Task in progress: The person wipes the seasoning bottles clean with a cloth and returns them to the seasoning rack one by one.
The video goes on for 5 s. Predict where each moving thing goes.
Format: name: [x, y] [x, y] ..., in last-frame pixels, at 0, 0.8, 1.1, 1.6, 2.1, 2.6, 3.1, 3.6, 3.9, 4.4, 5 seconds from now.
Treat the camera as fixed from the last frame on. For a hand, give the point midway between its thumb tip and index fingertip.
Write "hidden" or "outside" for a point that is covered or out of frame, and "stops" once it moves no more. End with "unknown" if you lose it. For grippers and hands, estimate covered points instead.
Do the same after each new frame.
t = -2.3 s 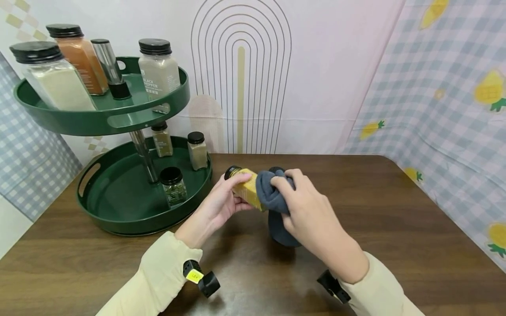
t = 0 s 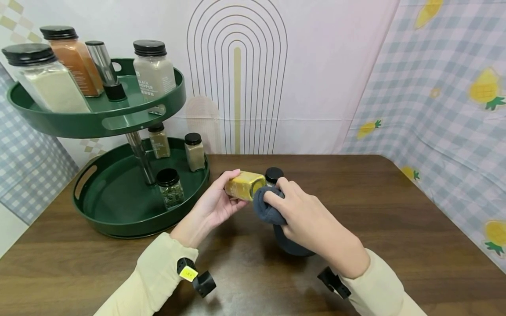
yellow spice bottle: [245, 185] [241, 186] [240, 183] [238, 179] [242, 183] [242, 179] [256, 193] [244, 183] [241, 180] [232, 177] [201, 164]
dark blue-gray cloth: [273, 212] [270, 202] [264, 203] [269, 221] [262, 203] [272, 225] [278, 204] [276, 225] [290, 219] [310, 214] [329, 228]
left hand: [241, 172] [243, 172] [239, 170] [234, 165] [242, 171] [240, 168] [257, 178] [248, 170] [244, 169] [238, 169] [208, 155]
right hand: [277, 208] [274, 190] [267, 198] [277, 214] [271, 204] [277, 216] [283, 192] [277, 216] [296, 212] [313, 203] [284, 199]

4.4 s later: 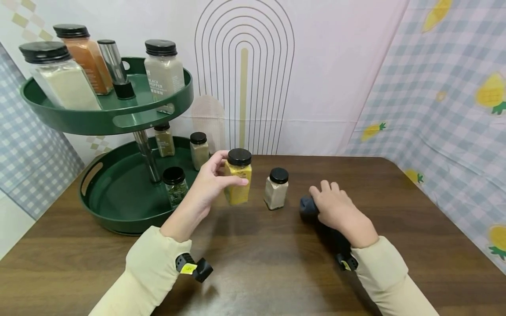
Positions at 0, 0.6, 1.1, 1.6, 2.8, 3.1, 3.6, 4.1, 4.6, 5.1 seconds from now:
yellow spice bottle: [238, 176] [207, 163] [174, 157] [170, 159] [184, 178] [188, 179] [190, 179] [192, 179] [195, 175] [195, 175]
dark blue-gray cloth: [314, 214] [332, 228] [332, 228] [332, 228] [332, 228] [332, 228] [332, 228] [332, 228] [332, 228] [322, 223]
left hand: [244, 169] [215, 154] [181, 143] [178, 144] [189, 170] [193, 172] [194, 173] [195, 172] [198, 152] [264, 175]
right hand: [317, 204] [288, 200] [179, 235] [169, 225] [201, 204] [205, 201] [212, 193] [215, 191] [234, 173] [312, 214]

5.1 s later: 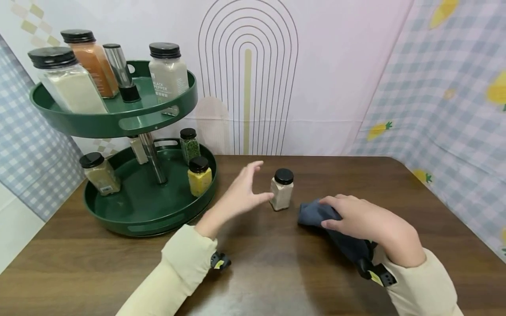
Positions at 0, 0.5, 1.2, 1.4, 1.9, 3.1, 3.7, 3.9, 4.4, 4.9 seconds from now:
beige spice bottle: [281, 190] [282, 189] [273, 190] [268, 190] [268, 215] [267, 218] [270, 215] [269, 221] [269, 221] [271, 218]
dark blue-gray cloth: [328, 224] [319, 223] [327, 206] [320, 193] [301, 196] [286, 202] [305, 193] [288, 202] [285, 201] [302, 195]
left hand: [269, 175] [285, 186] [273, 189] [266, 185] [266, 210] [272, 213] [272, 215] [273, 215] [275, 217] [275, 220]
right hand: [318, 215] [315, 219] [323, 189] [318, 175] [301, 178] [292, 196] [309, 188] [295, 197] [294, 201] [308, 194]

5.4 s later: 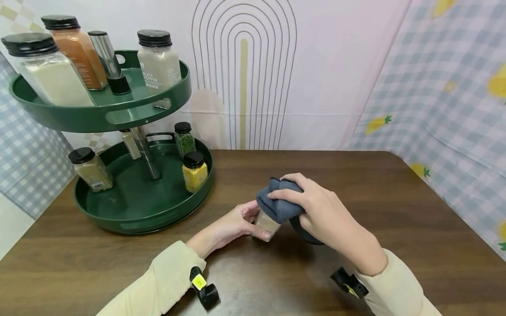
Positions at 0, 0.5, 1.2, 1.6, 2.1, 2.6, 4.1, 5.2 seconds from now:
beige spice bottle: [266, 225] [273, 221] [269, 223] [269, 216] [266, 212] [266, 220] [260, 212] [265, 227]
dark blue-gray cloth: [281, 203] [298, 203] [289, 207] [300, 203] [303, 190] [288, 197] [285, 199] [279, 200]
left hand: [275, 217] [276, 224] [274, 219] [273, 214] [269, 208] [272, 214] [266, 203] [273, 212]
right hand: [290, 200] [302, 198] [294, 199] [301, 194] [305, 184] [294, 192] [289, 192] [286, 200]

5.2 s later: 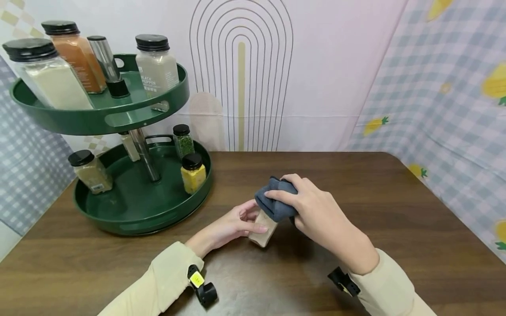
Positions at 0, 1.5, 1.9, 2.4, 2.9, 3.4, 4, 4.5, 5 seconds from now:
beige spice bottle: [263, 227] [266, 225] [268, 223] [266, 222] [262, 212] [261, 208] [253, 198] [257, 204] [265, 215]
dark blue-gray cloth: [277, 201] [285, 203] [301, 206] [292, 207] [308, 223] [285, 208] [283, 219] [290, 201] [281, 206]
left hand: [271, 213] [270, 220] [271, 221] [270, 219] [264, 208] [262, 202] [257, 196] [260, 201] [265, 206]
right hand: [284, 201] [290, 198] [303, 199] [295, 198] [308, 212] [286, 192] [287, 212] [296, 194] [286, 201]

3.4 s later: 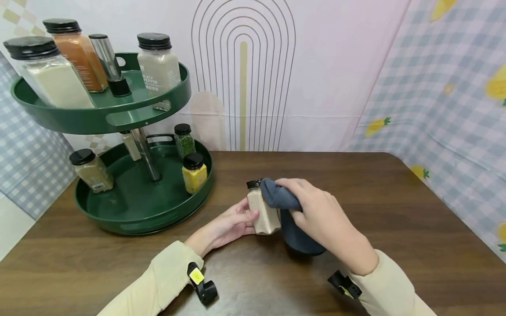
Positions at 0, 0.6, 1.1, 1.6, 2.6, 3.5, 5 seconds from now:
beige spice bottle: [263, 208] [255, 198] [258, 204] [267, 215] [262, 208] [258, 209] [259, 211]
dark blue-gray cloth: [286, 209] [285, 220] [292, 201] [282, 207] [300, 224] [278, 217] [279, 219]
right hand: [287, 193] [288, 213] [298, 194] [288, 201] [307, 221] [286, 215] [287, 217]

